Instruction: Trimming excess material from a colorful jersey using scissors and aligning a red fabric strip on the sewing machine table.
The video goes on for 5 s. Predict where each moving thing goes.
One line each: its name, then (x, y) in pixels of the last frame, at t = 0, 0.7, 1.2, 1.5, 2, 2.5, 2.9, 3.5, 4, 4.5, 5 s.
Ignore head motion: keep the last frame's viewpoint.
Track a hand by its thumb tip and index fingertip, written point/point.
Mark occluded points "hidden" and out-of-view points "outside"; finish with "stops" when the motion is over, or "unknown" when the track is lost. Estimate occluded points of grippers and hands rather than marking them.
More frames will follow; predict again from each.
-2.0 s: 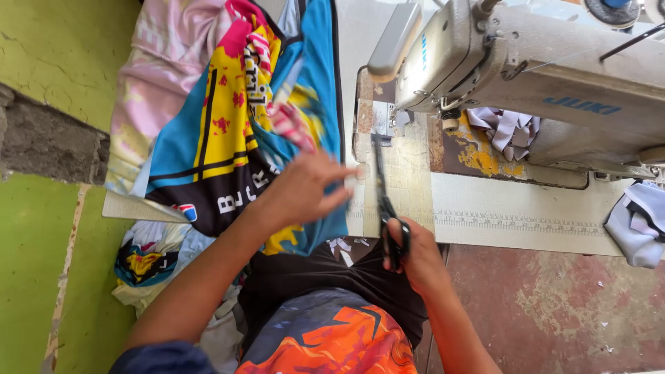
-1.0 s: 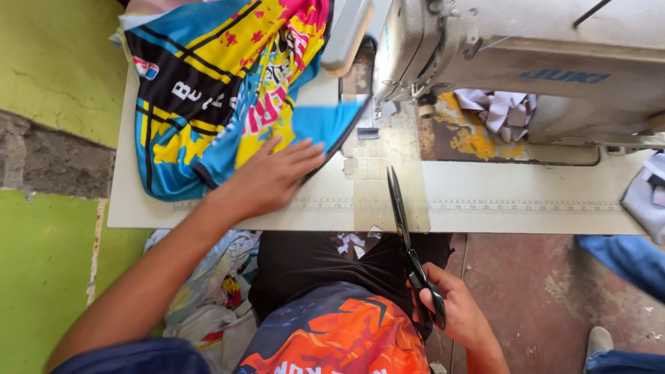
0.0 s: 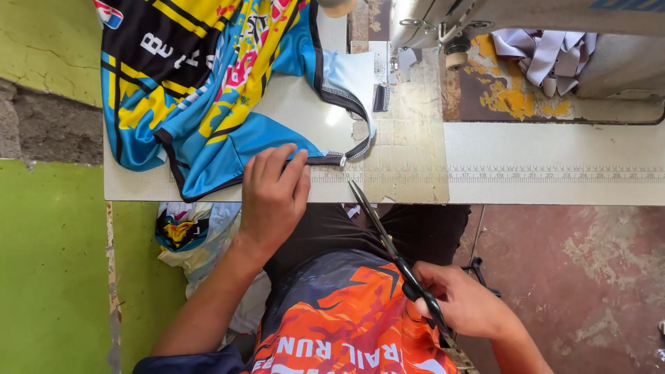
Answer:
colorful printed jersey: (218, 83) (209, 87) (210, 88) (208, 78) (216, 64) (225, 73) (214, 76) (216, 93) (214, 93) (211, 92) (211, 83)
black tailor's scissors: (397, 260) (380, 216) (381, 216) (390, 219) (457, 235) (452, 244) (440, 216) (394, 235) (393, 228) (395, 231) (436, 228)
long black and white binding offcut: hidden hidden hidden hidden hidden hidden hidden (408, 140) (407, 141) (405, 141) (456, 134)
left hand: (306, 167)/(306, 155) (311, 156)/(310, 144) (311, 157)/(310, 143) (312, 165)/(311, 158) (371, 132)/(379, 131) (393, 156)/(364, 175) (379, 168)/(388, 165) (376, 164)/(383, 162) (372, 165)/(382, 158) (371, 168)/(379, 159) (330, 70)/(327, 44)
right hand: (410, 305)/(422, 300) (388, 252)/(407, 251) (390, 250)/(414, 252) (400, 258)/(420, 260) (465, 287)/(479, 296) (468, 298)/(448, 289) (436, 246)/(427, 256) (397, 271)/(392, 279) (386, 260)/(395, 270) (392, 264)/(400, 280) (442, 270)/(424, 270)

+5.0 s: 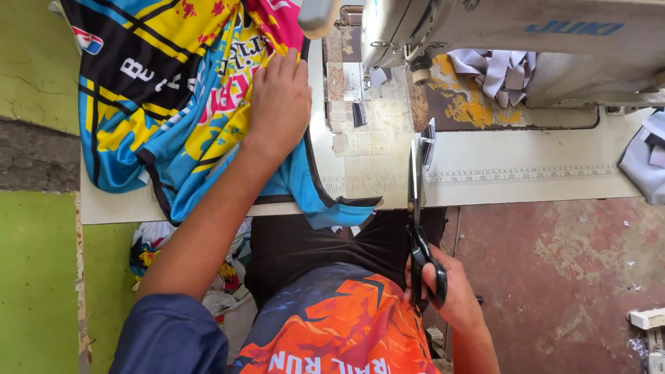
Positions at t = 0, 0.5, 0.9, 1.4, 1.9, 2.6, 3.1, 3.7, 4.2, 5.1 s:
colorful printed jersey: (192, 104) (178, 143) (177, 155) (177, 148) (170, 118) (189, 141) (189, 141) (189, 141) (191, 153) (205, 174)
black tailor's scissors: (417, 229) (383, 263) (388, 235) (371, 217) (412, 218) (518, 200) (506, 152) (501, 129) (508, 125) (508, 125)
short black binding scrap: (359, 114) (359, 114) (359, 114) (359, 114) (359, 114) (455, 172) hidden hidden hidden hidden
long black and white binding offcut: (428, 143) (428, 143) (428, 143) (428, 143) (428, 143) (482, 208) hidden hidden hidden hidden
tiny black and white binding offcut: hidden hidden (314, 157) (314, 155) (321, 150) (415, 169) hidden hidden hidden hidden
left hand: (309, 88)/(305, 65) (308, 194)/(310, 185) (298, 187)/(300, 167) (300, 184)/(299, 161) (313, 162)/(313, 142) (473, 237)/(476, 191) (413, 134)/(401, 95) (330, 78)/(321, 67) (339, 185)/(318, 150) (168, 261)/(145, 246)
right hand: (425, 267)/(409, 270) (402, 305)/(409, 305) (408, 273)/(429, 263) (377, 253)/(404, 246) (426, 258)/(437, 256) (519, 233)/(522, 233) (524, 198)/(526, 190) (518, 174)/(528, 149) (386, 157)/(382, 145) (322, 142)/(319, 139)

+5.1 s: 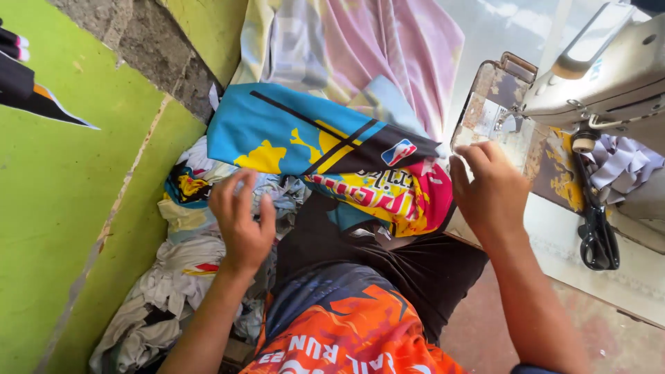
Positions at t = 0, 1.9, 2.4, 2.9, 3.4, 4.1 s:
colorful printed jersey: (338, 135) (373, 159) (376, 128) (377, 120) (368, 117) (376, 112)
left hand: (266, 195)/(258, 173) (472, 82)/(475, 50) (457, 163)/(478, 129) (493, 182)/(510, 155) (495, 143)/(504, 120) (494, 171)/(506, 144)
right hand: (455, 156)/(457, 153) (439, 289)/(442, 277) (460, 286)/(461, 283) (461, 277)/(462, 274) (461, 275)/(458, 273) (503, 282)/(506, 274)

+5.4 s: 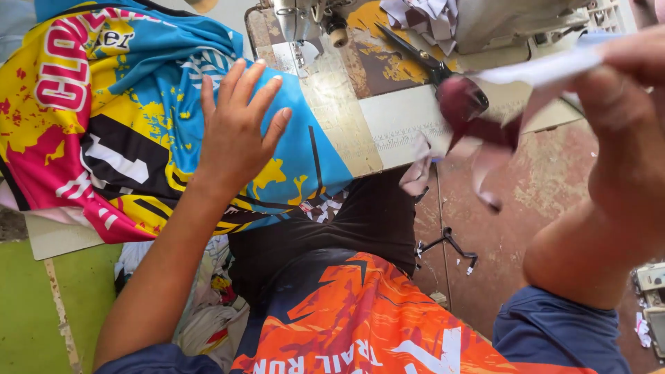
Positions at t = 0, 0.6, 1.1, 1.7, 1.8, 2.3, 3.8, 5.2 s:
dark red fabric strip: (488, 119) (417, 213) (334, 188) (325, 149) (324, 146) (325, 144) (321, 137) (318, 130)
left hand: (288, 111)/(281, 83) (367, 213)/(380, 204) (295, 167)/(299, 160) (309, 90)/(309, 93) (310, 86)/(305, 85) (313, 109)/(311, 87) (306, 87)/(300, 63) (292, 107)/(301, 79)
right hand: (593, 72)/(589, 61) (428, 200)/(425, 202) (355, 230)/(353, 194) (358, 207)/(355, 192) (359, 175)/(355, 162) (320, 112)/(318, 89) (314, 98)/(310, 75) (322, 192)/(316, 171)

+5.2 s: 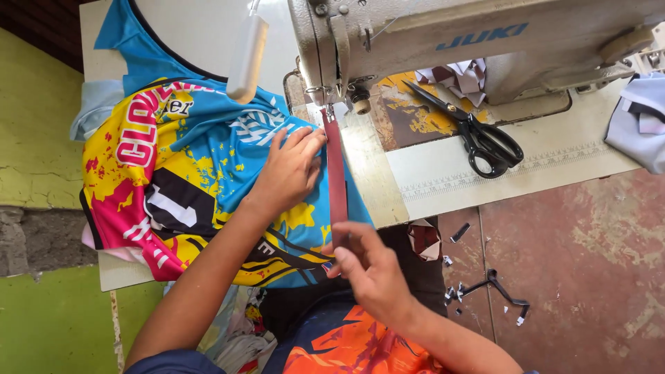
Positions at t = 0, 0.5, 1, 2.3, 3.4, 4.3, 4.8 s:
colorful printed jersey: (208, 177) (211, 181) (208, 177) (203, 171) (202, 169) (217, 164) (210, 166)
left hand: (319, 163)/(328, 138) (320, 153)/(325, 129) (328, 155)/(324, 130) (328, 143)/(325, 119) (293, 132)/(294, 105) (340, 229)/(346, 217) (337, 237)/(345, 225)
right hand: (340, 250)/(335, 229) (345, 264)/(336, 254) (347, 266)/(339, 258) (449, 195)/(456, 176) (351, 255)/(356, 240) (351, 297)/(350, 293) (357, 263)/(351, 231)

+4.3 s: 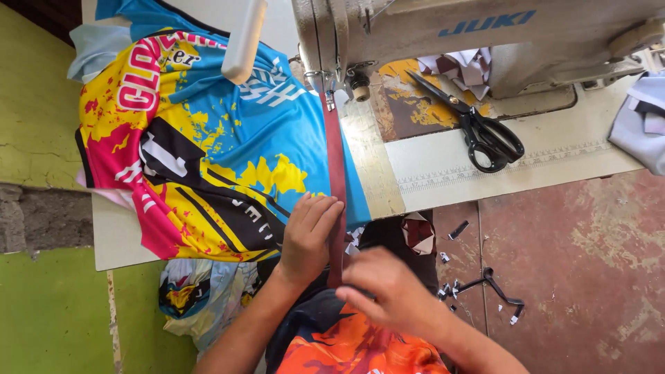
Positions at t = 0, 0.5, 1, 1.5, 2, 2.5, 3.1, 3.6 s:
colorful printed jersey: (213, 145) (205, 148) (210, 150) (191, 143) (190, 149) (196, 145) (207, 143) (200, 144)
black tailor's scissors: (475, 122) (475, 122) (475, 122) (475, 122) (475, 122) (475, 122) (465, 116) (444, 155)
dark red fabric strip: (337, 187) (330, 174) (337, 173) (333, 161) (331, 154) (334, 143) (341, 146) (338, 162)
left hand: (335, 216)/(341, 205) (332, 224)/(339, 212) (347, 230)/(351, 216) (337, 199)/(334, 168) (333, 174)/(329, 143) (328, 141)/(324, 117) (312, 37)/(305, 48) (275, 108)/(272, 113)
right hand: (343, 283)/(342, 279) (351, 251)/(346, 218) (350, 255)/(352, 226) (345, 251)/(349, 228) (340, 223)/(343, 202) (334, 189)/(337, 172) (484, 156)/(494, 132) (447, 180)/(449, 188)

